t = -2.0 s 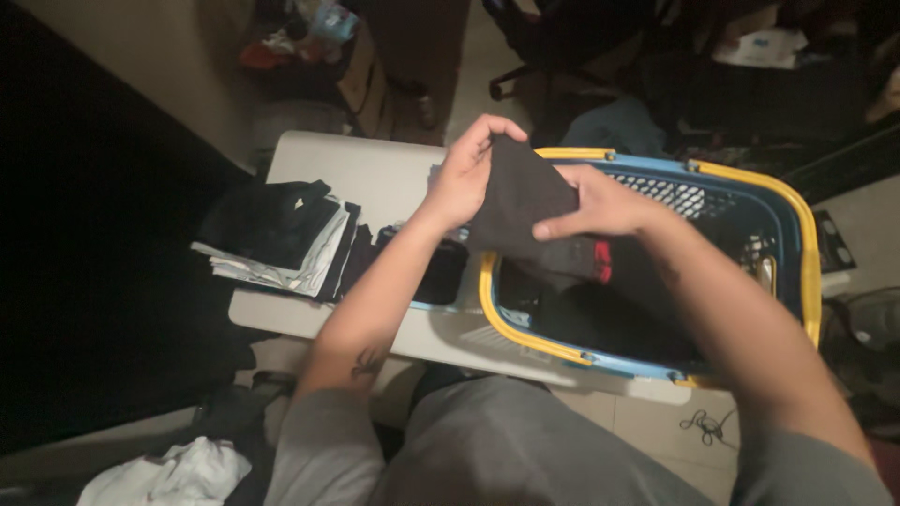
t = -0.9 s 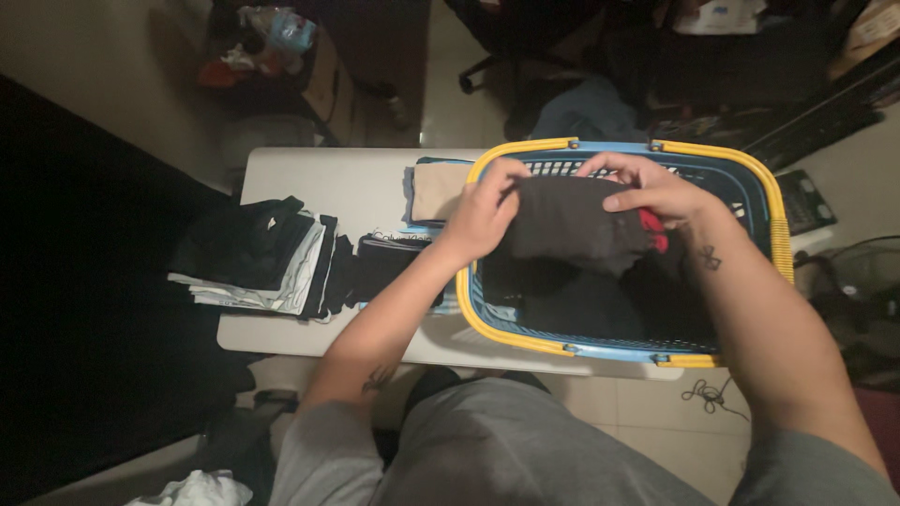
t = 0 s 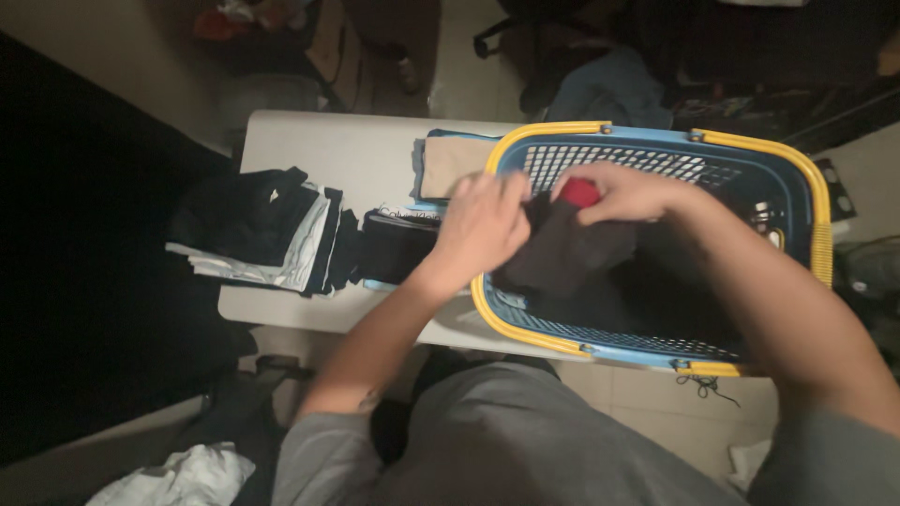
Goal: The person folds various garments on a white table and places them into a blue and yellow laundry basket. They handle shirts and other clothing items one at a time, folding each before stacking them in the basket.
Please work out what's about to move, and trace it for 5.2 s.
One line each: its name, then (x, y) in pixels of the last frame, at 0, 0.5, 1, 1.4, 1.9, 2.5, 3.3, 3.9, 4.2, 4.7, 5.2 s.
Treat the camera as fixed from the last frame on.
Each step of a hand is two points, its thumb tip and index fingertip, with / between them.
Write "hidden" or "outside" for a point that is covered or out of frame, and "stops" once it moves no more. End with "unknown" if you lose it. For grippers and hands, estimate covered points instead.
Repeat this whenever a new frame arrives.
dark gray underwear with red waistband: (565, 242) (529, 261) (525, 246) (520, 251) (511, 260) (511, 260) (511, 260) (511, 260) (511, 260) hidden hidden
black underwear with gray waistband: (398, 247) (398, 247) (398, 247) (398, 247) (398, 247) (377, 241) (356, 266) (531, 204) (599, 203) (529, 262) (507, 275)
left hand: (520, 217)/(520, 195) (511, 196)/(522, 163) (521, 200)/(515, 162) (532, 208)/(523, 170) (379, 245)/(363, 246) (406, 243)/(409, 258) (417, 186)/(407, 175) (519, 154)/(486, 119) (560, 204)/(548, 154) (544, 198)/(543, 163) (539, 196)/(540, 159)
right hand: (580, 226)/(553, 203) (511, 219)/(497, 206) (504, 271)/(492, 222) (503, 280)/(495, 227) (497, 178)/(494, 177) (432, 224)/(430, 216) (432, 240)/(420, 149) (556, 210)/(548, 156) (625, 173)/(612, 138) (518, 211)/(502, 194) (502, 249)/(490, 225)

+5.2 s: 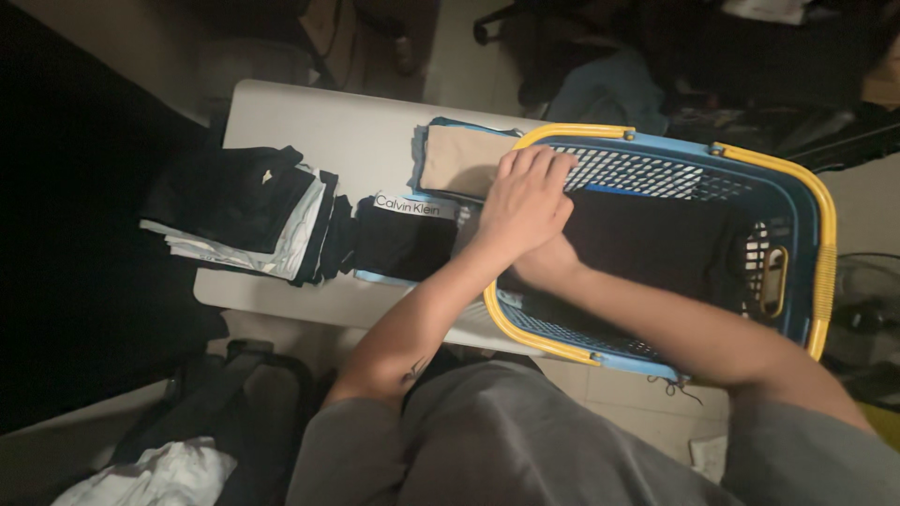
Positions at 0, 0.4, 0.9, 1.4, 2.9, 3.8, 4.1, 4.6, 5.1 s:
black underwear with gray waistband: (527, 277) hidden hidden hidden (528, 271) (533, 263) stops
left hand: (563, 199)/(569, 162) (565, 202)/(568, 167) (567, 201)/(563, 174) (565, 208)/(560, 185) (549, 239)/(552, 232) (541, 255)/(551, 233) (503, 152)/(511, 131) (400, 277)/(404, 249) (403, 269)/(405, 262)
right hand: (510, 247)/(499, 222) (507, 261)/(500, 227) (497, 254)/(498, 227) (504, 260)/(504, 234) (681, 287)/(673, 216) (664, 276)/(671, 226) (654, 228)/(655, 196) (486, 239)/(484, 226) (494, 239)/(489, 224)

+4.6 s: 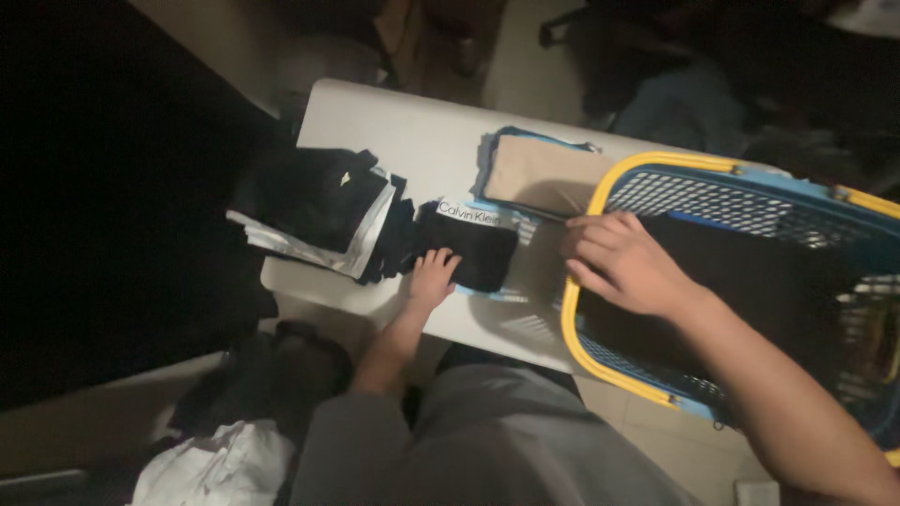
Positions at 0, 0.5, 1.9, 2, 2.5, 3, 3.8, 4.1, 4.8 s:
black Calvin Klein underwear: (468, 247) (471, 244) (484, 214) (504, 205) (666, 204) (747, 191) (714, 262) (624, 267) (613, 260)
left hand: (453, 287)/(459, 259) (456, 279)/(458, 272) (479, 200)/(493, 191) (496, 179)/(513, 168) (716, 102)/(745, 93) (690, 172)/(713, 116) (649, 257)/(668, 239) (654, 183)/(679, 169) (649, 187)/(665, 170)
right hand: (570, 268)/(568, 254) (576, 267)/(570, 251) (582, 276)/(575, 260) (598, 255)/(593, 242) (715, 213)/(619, 196) (768, 214)/(786, 199) (753, 281)/(743, 234) (633, 262)/(614, 240) (577, 291)/(600, 222)

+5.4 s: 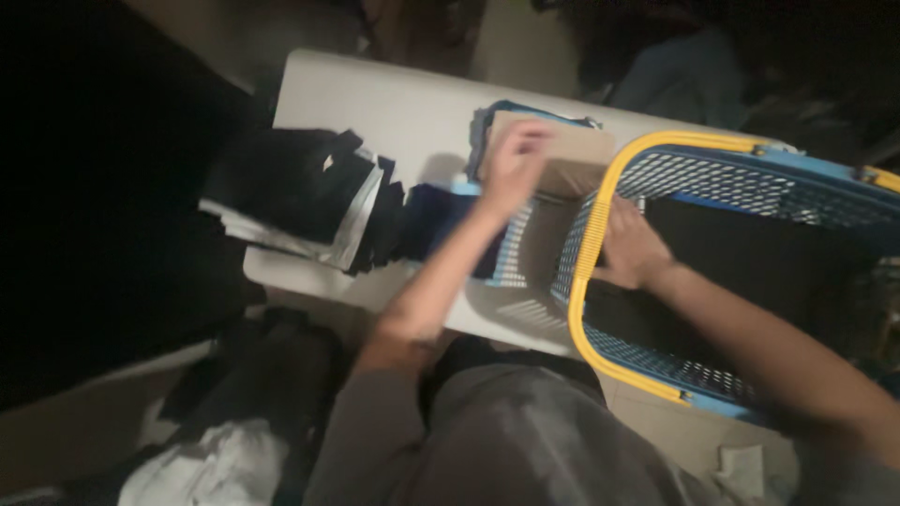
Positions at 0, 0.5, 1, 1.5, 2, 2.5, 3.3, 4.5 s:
black Calvin Klein underwear: (619, 253) (616, 245) (613, 231) hidden hidden hidden hidden hidden
navy blue underwear: (447, 225) (454, 225) (453, 225) (498, 232) (672, 260) (769, 251) (616, 264) hidden
left hand: (543, 145)/(547, 133) (448, 265)/(453, 236) (440, 241)/(448, 231) (475, 191)/(506, 192) (638, 162)/(670, 165) (671, 257)/(688, 218) (642, 197)/(669, 172) (462, 282)/(464, 251)
right hand: (583, 266)/(596, 203) (574, 248)/(571, 236) (546, 270)/(548, 265) (559, 258)/(572, 198) (654, 269)/(648, 212) (784, 262)/(791, 196) (616, 225)/(622, 193) (580, 258)/(585, 250)

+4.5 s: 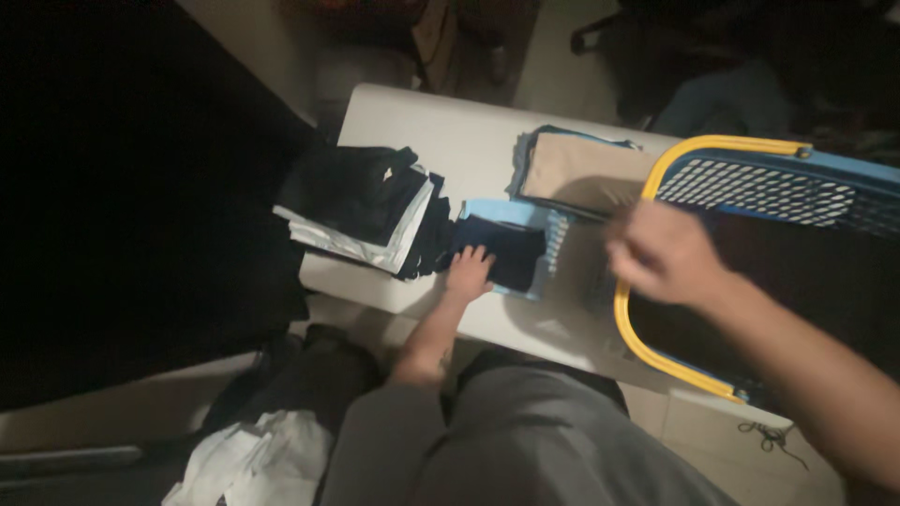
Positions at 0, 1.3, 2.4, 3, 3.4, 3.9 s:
dark navy underwear: (499, 253) (690, 215) (715, 257) (647, 270) (657, 262) (669, 252)
left hand: (491, 285)/(493, 255) (599, 164)/(645, 172) (694, 170)/(716, 155) (703, 197)/(717, 162) (715, 200)/(725, 167) (721, 209)/(725, 182)
right hand: (616, 246)/(621, 238) (691, 213)/(689, 170) (724, 241)/(709, 203) (633, 259)/(627, 223) (616, 279)/(617, 224) (784, 264)/(837, 234)

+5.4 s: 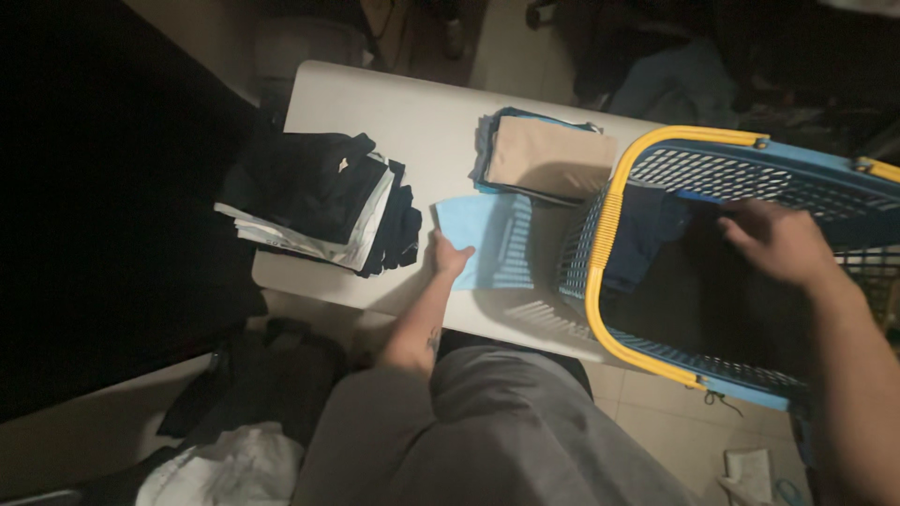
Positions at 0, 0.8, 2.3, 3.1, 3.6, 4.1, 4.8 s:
light blue folded cloth: (485, 242) (636, 175) (748, 297) stops
small black folded socks: (409, 232) (409, 232) (409, 232) (409, 232) (406, 225) (419, 222) (588, 306)
left hand: (476, 244)/(439, 224) (620, 181)/(617, 77) (714, 362)/(795, 347) (773, 294)/(811, 270) (431, 240)/(418, 212) (445, 227)/(434, 223) (581, 302)/(588, 304)
right hand: (726, 225)/(733, 206) outside outside (854, 212)/(882, 183) (846, 176)/(854, 183) (856, 173)/(879, 170) (829, 212)/(880, 191)

